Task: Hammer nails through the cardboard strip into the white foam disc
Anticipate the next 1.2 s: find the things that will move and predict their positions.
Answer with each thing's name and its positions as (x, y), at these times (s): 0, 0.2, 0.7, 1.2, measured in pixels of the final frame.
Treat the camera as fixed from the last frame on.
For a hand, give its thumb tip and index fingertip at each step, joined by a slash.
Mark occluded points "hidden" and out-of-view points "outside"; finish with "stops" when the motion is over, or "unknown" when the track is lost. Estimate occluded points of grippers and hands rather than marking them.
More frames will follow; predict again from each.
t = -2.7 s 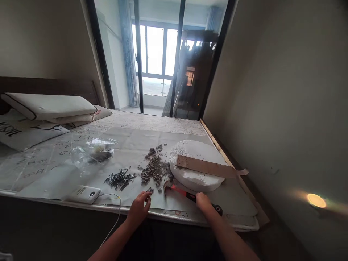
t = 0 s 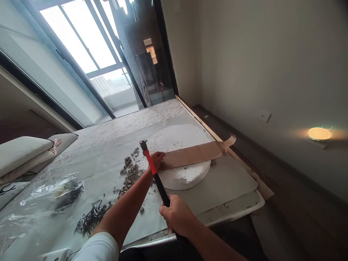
red and black claw hammer: (158, 179) (159, 177) (163, 175) (169, 175)
right hand: (161, 211)/(163, 211) (163, 210)/(165, 209) (166, 206)/(169, 205) (171, 200)/(174, 202)

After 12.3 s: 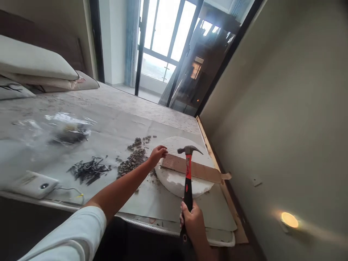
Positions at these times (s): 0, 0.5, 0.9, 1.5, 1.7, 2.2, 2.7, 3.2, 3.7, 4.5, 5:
red and black claw hammer: (188, 185) (192, 196) (193, 191) (204, 187) (205, 186) (201, 184) (201, 185) (203, 183) (199, 173) (198, 179) (201, 174)
single steel nail: hidden hidden (127, 176) (183, 157) (189, 157) (187, 156) (185, 157) (183, 158) stops
left hand: (164, 150)/(165, 150) (121, 189)/(121, 189) (127, 179)/(125, 180) (185, 156)/(182, 156) (190, 155)/(187, 156) (188, 155)/(182, 159) (185, 156)/(181, 160) (184, 158)/(180, 162) (183, 159)/(181, 162) stops
right hand: (181, 202)/(182, 202) (182, 213)/(184, 212) (185, 209)/(186, 207) (196, 200)/(196, 200) (198, 198)/(197, 198) (194, 199)/(194, 198) (194, 198)/(194, 199) (200, 191)/(198, 198) (196, 180)/(197, 187) (196, 185)/(197, 194) (197, 183)/(198, 193)

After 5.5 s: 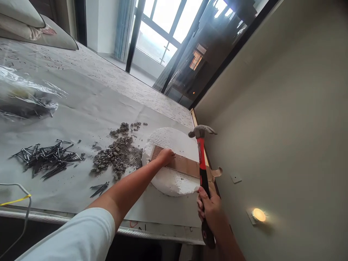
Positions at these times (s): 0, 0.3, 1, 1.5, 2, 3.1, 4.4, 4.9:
red and black claw hammer: (203, 175) (203, 177) (197, 182) (199, 180) (184, 195) (196, 192) (181, 191) (186, 193)
single steel nail: hidden hidden hidden hidden hidden hidden (165, 196) (155, 226)
left hand: (175, 157)/(175, 158) (168, 147)/(170, 148) (166, 144)/(167, 147) (169, 143)/(167, 145) (125, 152)/(124, 156) (104, 177)/(108, 177) (167, 195)/(163, 197) (156, 226)/(152, 232)
right hand: (199, 187)/(197, 196) (202, 188)/(198, 196) (190, 193)/(190, 202) (195, 194)/(191, 202) (178, 210)/(179, 217) (190, 203)/(190, 202) (174, 200)/(172, 203) (179, 203)/(180, 209)

